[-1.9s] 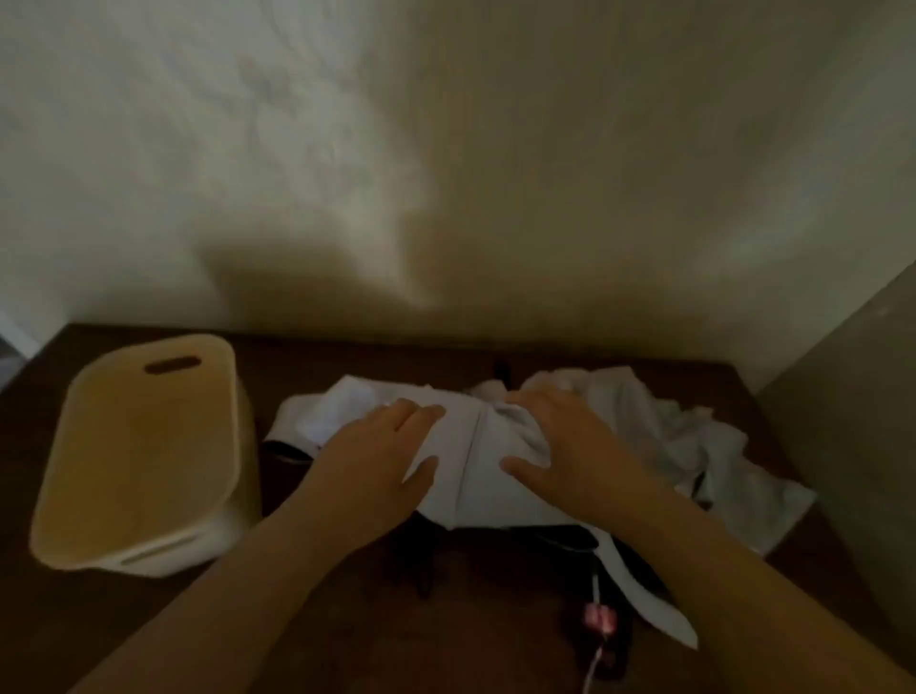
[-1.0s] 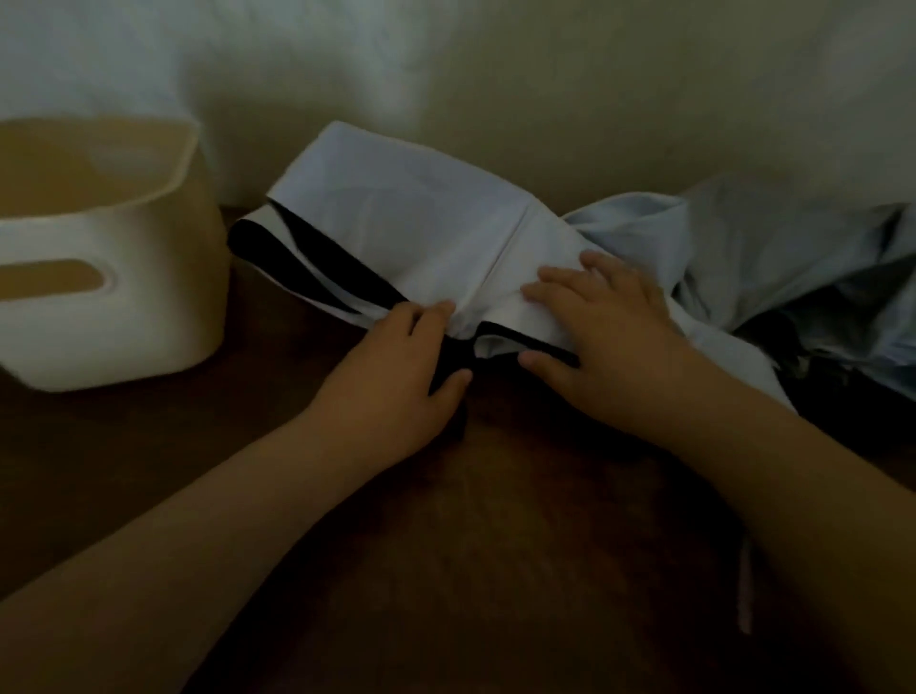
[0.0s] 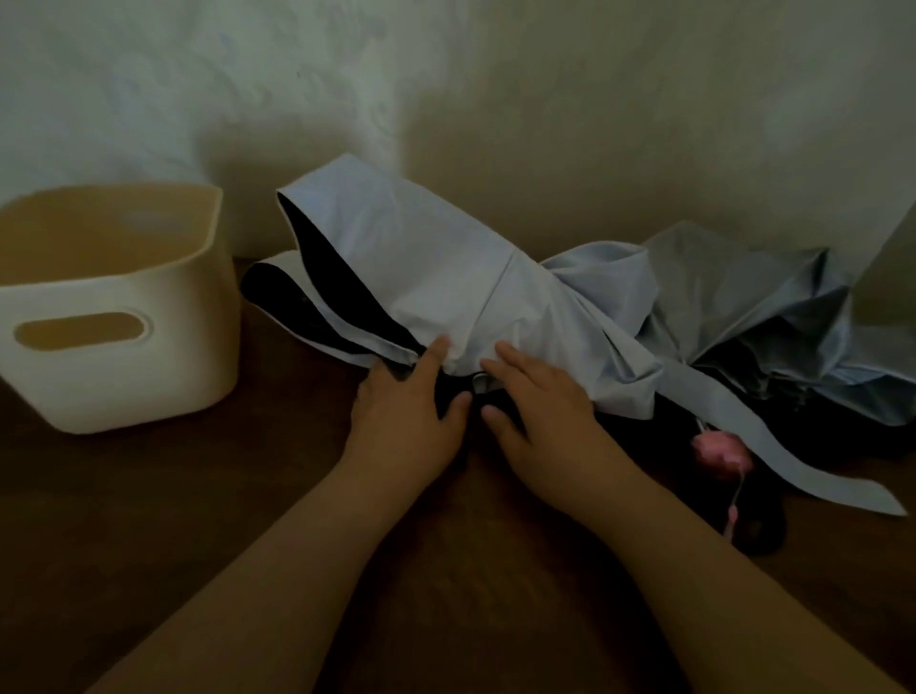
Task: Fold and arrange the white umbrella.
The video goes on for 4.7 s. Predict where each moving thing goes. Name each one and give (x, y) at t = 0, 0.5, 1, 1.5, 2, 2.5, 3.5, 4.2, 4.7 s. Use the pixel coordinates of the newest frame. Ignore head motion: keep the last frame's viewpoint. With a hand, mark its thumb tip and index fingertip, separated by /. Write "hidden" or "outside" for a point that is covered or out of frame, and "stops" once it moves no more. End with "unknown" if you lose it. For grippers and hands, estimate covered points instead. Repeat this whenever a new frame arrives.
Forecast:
white umbrella with black lining: (479, 315) (476, 307) (520, 230) (559, 263) (566, 243) (462, 265) (449, 268) (455, 264) (439, 269)
left hand: (467, 389)/(440, 325) (468, 372)/(446, 317) (512, 387)/(500, 289) (535, 399)/(520, 321) (551, 389)/(542, 318) (454, 331)/(449, 309) (425, 332)/(422, 317) (432, 317)/(438, 251) (400, 324)/(418, 272)
right hand: (478, 404)/(474, 351) (483, 376)/(474, 344) (499, 273)/(538, 269) (523, 296)/(529, 301) (524, 297)/(582, 265) (527, 296)/(510, 314) (651, 281)/(625, 283) (591, 312)/(578, 289) (679, 262)/(663, 314)

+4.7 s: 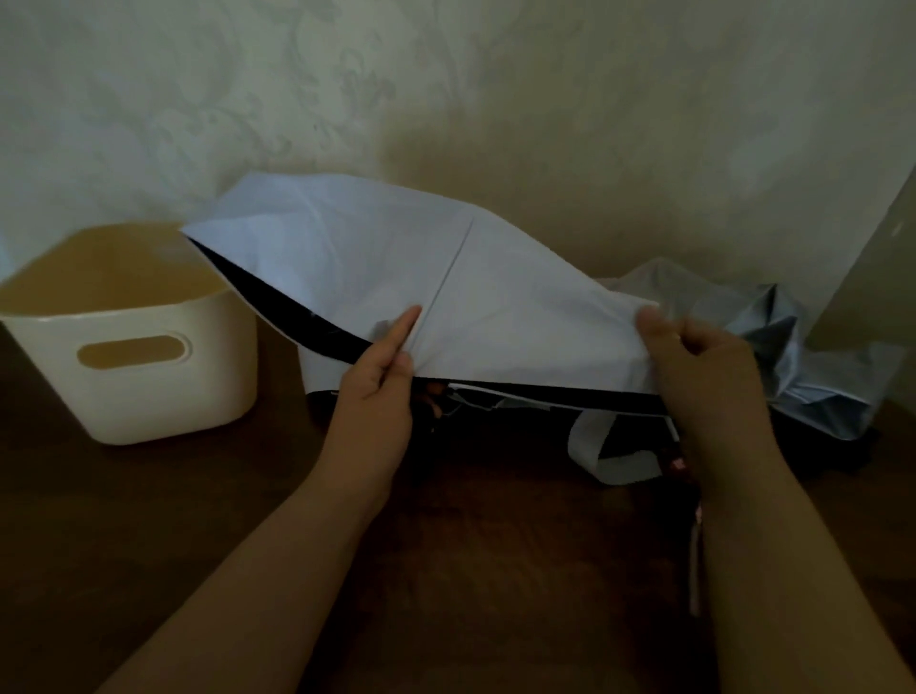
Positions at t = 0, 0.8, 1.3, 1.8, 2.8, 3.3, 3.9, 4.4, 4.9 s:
white umbrella with black lining: (441, 301) (432, 304) (435, 302) (468, 298) (556, 303) (514, 323) (491, 329) (496, 328) (477, 326)
left hand: (407, 347)/(424, 304) (395, 348)/(402, 303) (406, 345)/(420, 305) (447, 349)/(466, 309) (505, 384)/(490, 369) (472, 354)/(480, 317) (478, 352)/(477, 313) (483, 363)/(476, 310) (461, 349)/(454, 282)
right hand: (643, 296)/(631, 339) (659, 297)/(654, 319) (657, 317)/(666, 280) (474, 345)/(481, 310) (512, 340)/(530, 337) (466, 355)/(484, 361) (573, 317)/(589, 307) (580, 272)/(580, 277) (530, 231)/(548, 253)

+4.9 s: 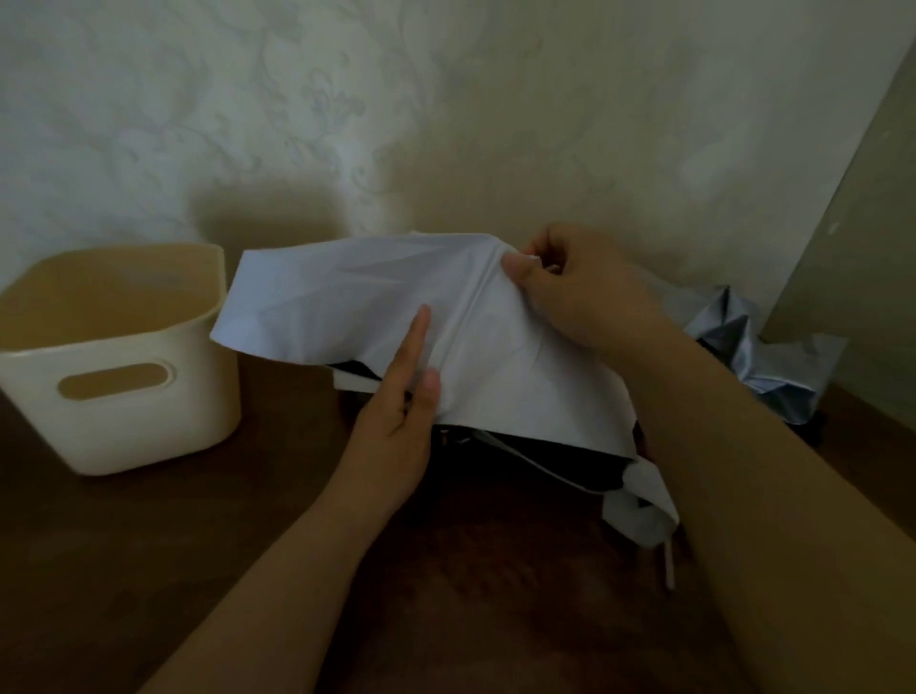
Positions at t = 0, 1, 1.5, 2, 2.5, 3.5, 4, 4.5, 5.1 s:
white umbrella with black lining: (458, 341) (481, 330) (482, 329) (450, 323) (449, 329) (386, 312) (385, 310) (364, 308) (373, 303)
left hand: (444, 364)/(435, 301) (451, 371)/(474, 324) (460, 368)/(465, 319) (431, 356)/(435, 307) (426, 355)/(436, 312) (369, 339)/(360, 294) (364, 338)/(342, 294) (345, 338)/(325, 294) (359, 332)/(348, 291)
right hand: (504, 249)/(521, 269) (520, 253)/(543, 260) (525, 248)/(534, 243) (511, 313)/(519, 330) (539, 395)/(538, 378) (563, 294)/(562, 247) (618, 274)/(595, 287) (644, 247)/(632, 293) (538, 306)/(545, 302)

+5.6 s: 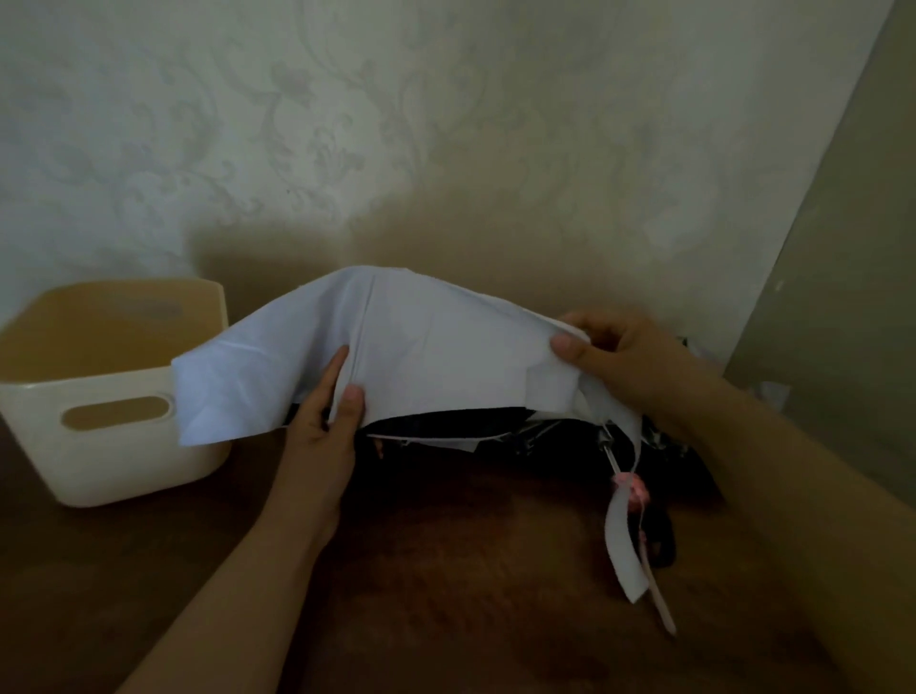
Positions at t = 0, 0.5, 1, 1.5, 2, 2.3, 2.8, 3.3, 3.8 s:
white umbrella with black lining: (379, 355) (399, 368) (379, 362) (372, 357) (394, 357) (393, 355) (437, 368) (448, 370) (453, 376)
left hand: (358, 378)/(348, 339) (373, 387)/(368, 350) (347, 379)/(342, 345) (343, 375)/(344, 347) (366, 377)/(360, 341) (369, 378)/(356, 338) (412, 397)/(407, 349) (434, 404)/(430, 352) (432, 400)/(449, 363)
right hand: (544, 333)/(543, 338) (586, 313)/(540, 321) (589, 394)/(613, 424) (560, 360)/(590, 413) (573, 413)/(560, 381) (558, 376)/(539, 396) (514, 302)/(506, 304) (508, 256)/(501, 288) (492, 302)/(518, 336)

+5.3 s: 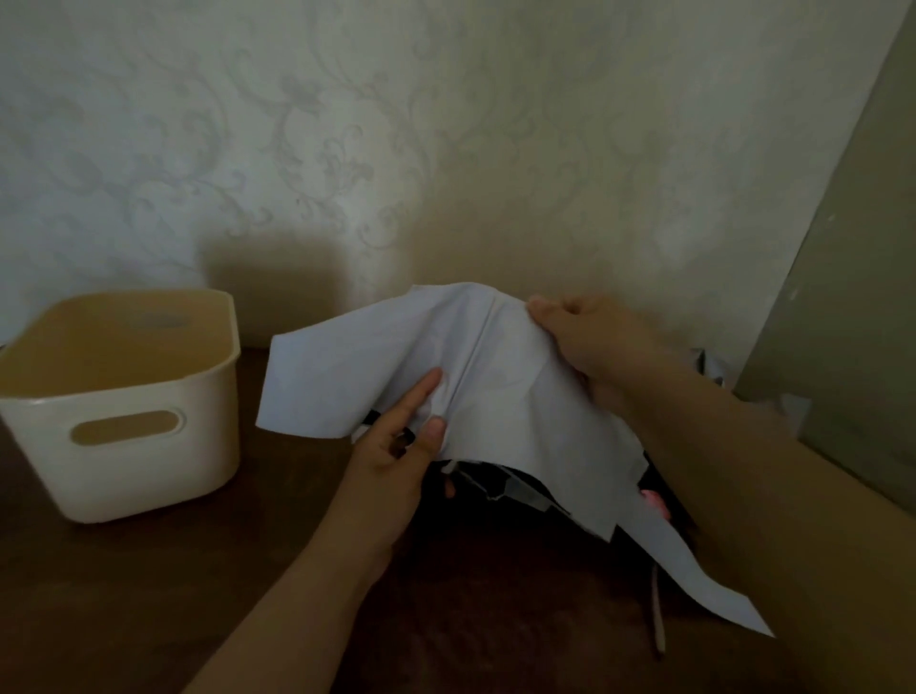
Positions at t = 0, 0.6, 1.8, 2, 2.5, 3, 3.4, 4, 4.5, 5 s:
white umbrella with black lining: (465, 384) (418, 366) (443, 392) (444, 390) (448, 387) (465, 408) (453, 387) (486, 373) (500, 363) (446, 365)
left hand: (449, 412)/(454, 363) (403, 394)/(403, 352) (422, 409)/(422, 366) (427, 418)/(456, 403) (429, 412)/(449, 419) (430, 424)/(466, 397) (433, 414)/(414, 377) (486, 433)/(465, 384) (501, 457)/(467, 374) (414, 388)/(429, 370)
right hand: (525, 293)/(527, 334) (568, 380)/(577, 401) (635, 316)/(575, 326) (517, 235)/(461, 241) (421, 280)/(409, 275) (459, 368)/(452, 363) (474, 427)/(480, 367) (470, 378)/(483, 368) (478, 366)/(513, 343) (500, 352)/(517, 363)

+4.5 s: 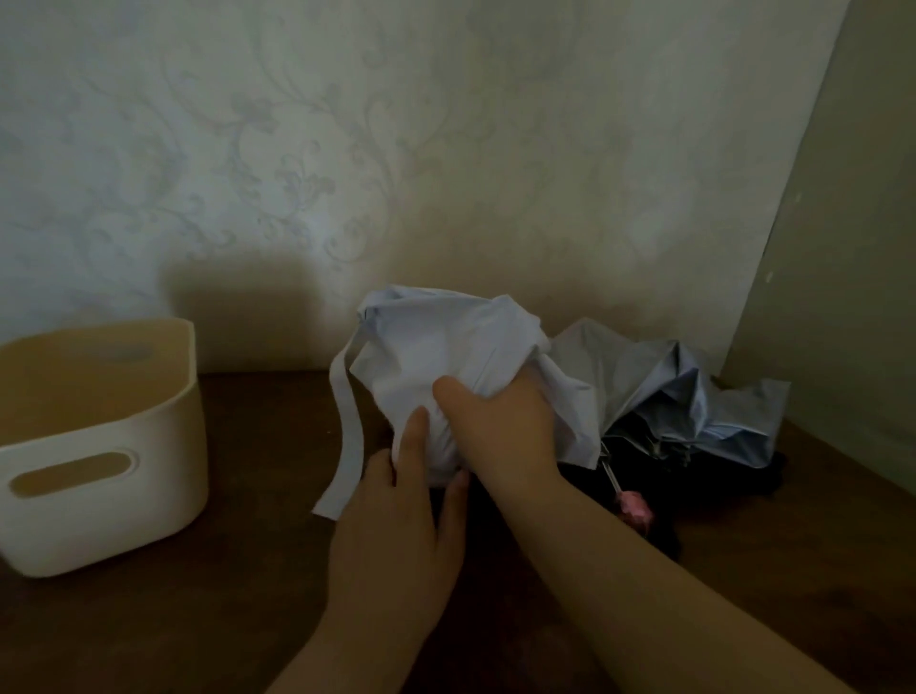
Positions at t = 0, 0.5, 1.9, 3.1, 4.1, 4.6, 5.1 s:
white umbrella with black lining: (465, 372) (407, 379) (397, 381) (397, 384) (443, 379) (488, 407) (506, 413)
left hand: (470, 471)/(429, 388) (373, 407)/(388, 387) (389, 415)/(388, 377) (399, 425)/(382, 377) (433, 442)/(413, 370) (466, 464)/(435, 365) (468, 468)/(470, 389)
right hand: (443, 377)/(480, 350) (464, 362)/(484, 371) (556, 398)/(543, 390) (443, 440)/(440, 462) (477, 254)/(462, 250) (479, 276)/(492, 300) (468, 261)/(472, 295)

